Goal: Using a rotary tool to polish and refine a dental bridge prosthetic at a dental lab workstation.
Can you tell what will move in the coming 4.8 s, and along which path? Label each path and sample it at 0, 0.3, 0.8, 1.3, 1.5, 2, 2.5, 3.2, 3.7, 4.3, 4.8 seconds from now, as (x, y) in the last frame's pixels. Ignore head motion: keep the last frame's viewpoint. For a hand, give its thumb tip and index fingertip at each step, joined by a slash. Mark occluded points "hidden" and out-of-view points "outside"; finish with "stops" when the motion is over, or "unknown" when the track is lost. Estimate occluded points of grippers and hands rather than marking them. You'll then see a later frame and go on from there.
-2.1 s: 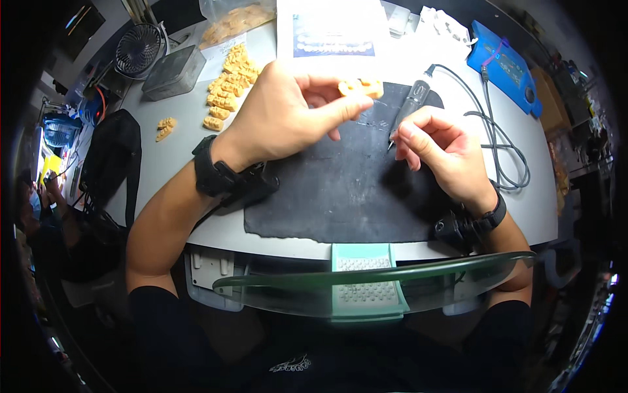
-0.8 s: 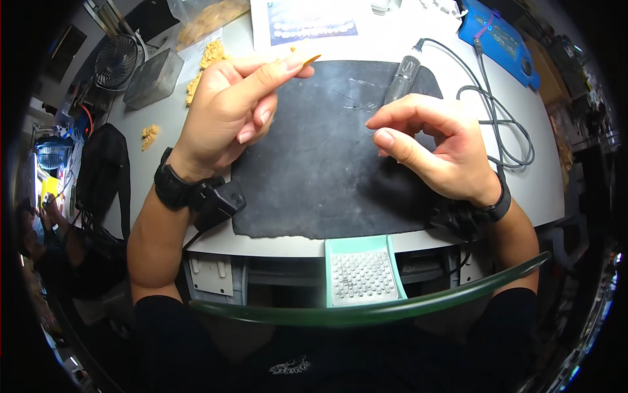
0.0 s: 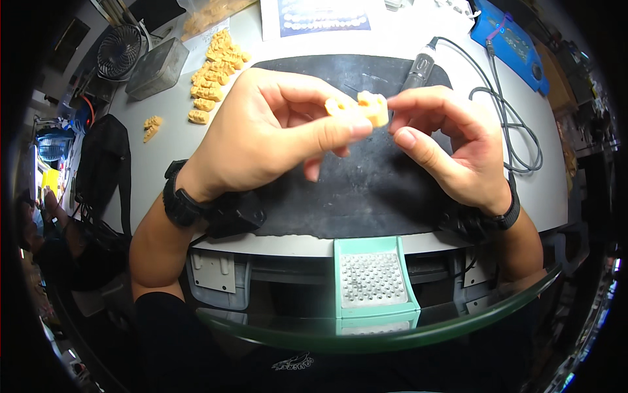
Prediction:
yellow dental model with bridge: (361, 108) (372, 131) (354, 72) (353, 71) (354, 71) (360, 81) (374, 118) (376, 127) (373, 133) (376, 129) (380, 127)
left hand: (362, 129)/(364, 122) (369, 153)/(377, 122) (341, 97)/(351, 57) (339, 92)/(347, 50) (338, 97)/(344, 55) (344, 105)/(349, 68) (362, 146)/(363, 116) (360, 149)/(366, 118) (369, 149)/(366, 128) (365, 151)/(370, 118) (356, 145)/(372, 102)
right hand: (394, 142)/(390, 104) (396, 150)/(388, 111) (402, 144)/(398, 92) (401, 152)/(395, 80) (400, 158)/(390, 87) (405, 146)/(400, 91) (406, 138)/(405, 123) (403, 142)/(403, 130) (398, 153)/(399, 139) (406, 140)/(399, 122) (409, 134)/(403, 122)

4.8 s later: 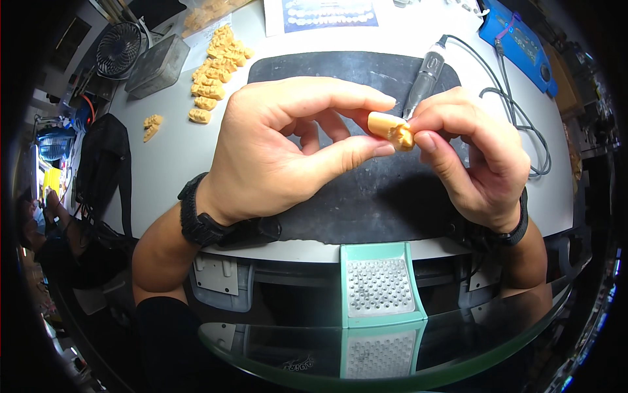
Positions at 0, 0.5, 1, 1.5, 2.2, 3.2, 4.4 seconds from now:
left hand: (366, 148)/(383, 103) (371, 139)/(384, 101) (370, 146)/(372, 129) (373, 160)/(371, 127) (380, 156)/(378, 133) stops

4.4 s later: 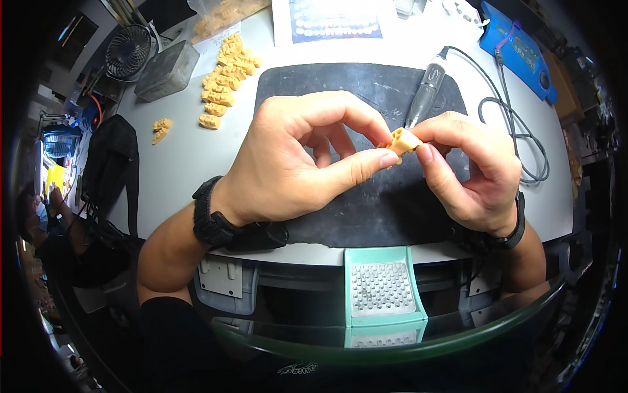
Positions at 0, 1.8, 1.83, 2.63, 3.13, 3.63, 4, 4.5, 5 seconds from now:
yellow dental model with bridge: (402, 143) (402, 144) (402, 145) (404, 148) (405, 153) (400, 156) stops
left hand: (384, 164)/(380, 145) (386, 165)/(380, 148) (386, 165)/(380, 148) (386, 168)/(384, 151) (385, 155)/(383, 147) (379, 144)/(377, 137) (375, 153)/(369, 155) (242, 113)/(291, 137) unknown
right hand: (421, 148)/(414, 136) (426, 151)/(414, 139) (427, 151)/(415, 139) (407, 163)/(410, 144) (406, 164)/(410, 146) (408, 167)/(410, 148) stops

